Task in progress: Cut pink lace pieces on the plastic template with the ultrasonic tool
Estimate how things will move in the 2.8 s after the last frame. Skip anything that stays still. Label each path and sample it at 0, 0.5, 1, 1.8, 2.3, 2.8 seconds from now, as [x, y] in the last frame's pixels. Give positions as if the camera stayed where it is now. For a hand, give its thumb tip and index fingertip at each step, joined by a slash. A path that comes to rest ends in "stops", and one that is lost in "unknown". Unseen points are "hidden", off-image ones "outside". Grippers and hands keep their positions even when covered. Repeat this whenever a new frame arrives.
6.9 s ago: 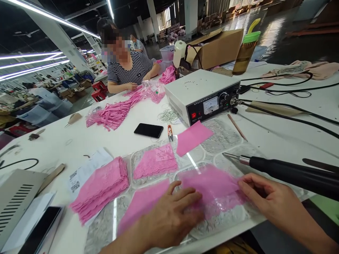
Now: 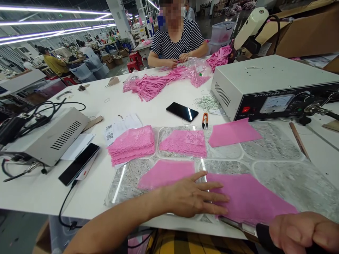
left hand: [210, 211]/[223, 213] [206, 206]/[219, 207] [212, 212]/[218, 210] [293, 207]/[289, 212] [294, 205]/[296, 214] [300, 207]/[295, 213]

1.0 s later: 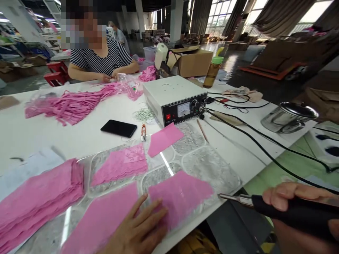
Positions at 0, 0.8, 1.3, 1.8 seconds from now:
black ultrasonic cutting tool: hidden [290, 209] [295, 207] [301, 209]
left hand: [157, 239]/[164, 230] [208, 187]/[208, 192] [208, 186]/[211, 191] [210, 186]/[210, 191]

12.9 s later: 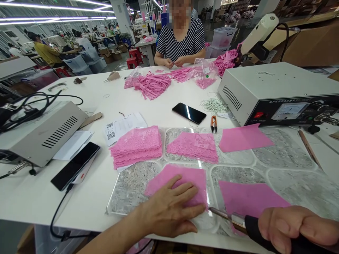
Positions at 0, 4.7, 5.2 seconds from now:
left hand: [200, 233]/[204, 208] [136, 191]/[151, 192] [135, 189]/[148, 191]

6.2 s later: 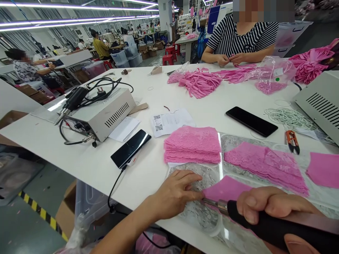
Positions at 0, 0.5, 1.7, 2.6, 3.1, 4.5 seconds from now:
black ultrasonic cutting tool: [270, 222] [271, 210] outside [338, 196] [321, 195] outside
left hand: [189, 186]/[203, 196] [189, 186]/[202, 195] [220, 197]/[228, 194] [214, 204]/[222, 199] [209, 209]/[215, 203] [232, 205]/[237, 202]
right hand: [286, 230]/[275, 216] [290, 214]/[273, 198] [333, 180]/[321, 170] [330, 183]/[326, 177] [313, 183]/[308, 179] outside

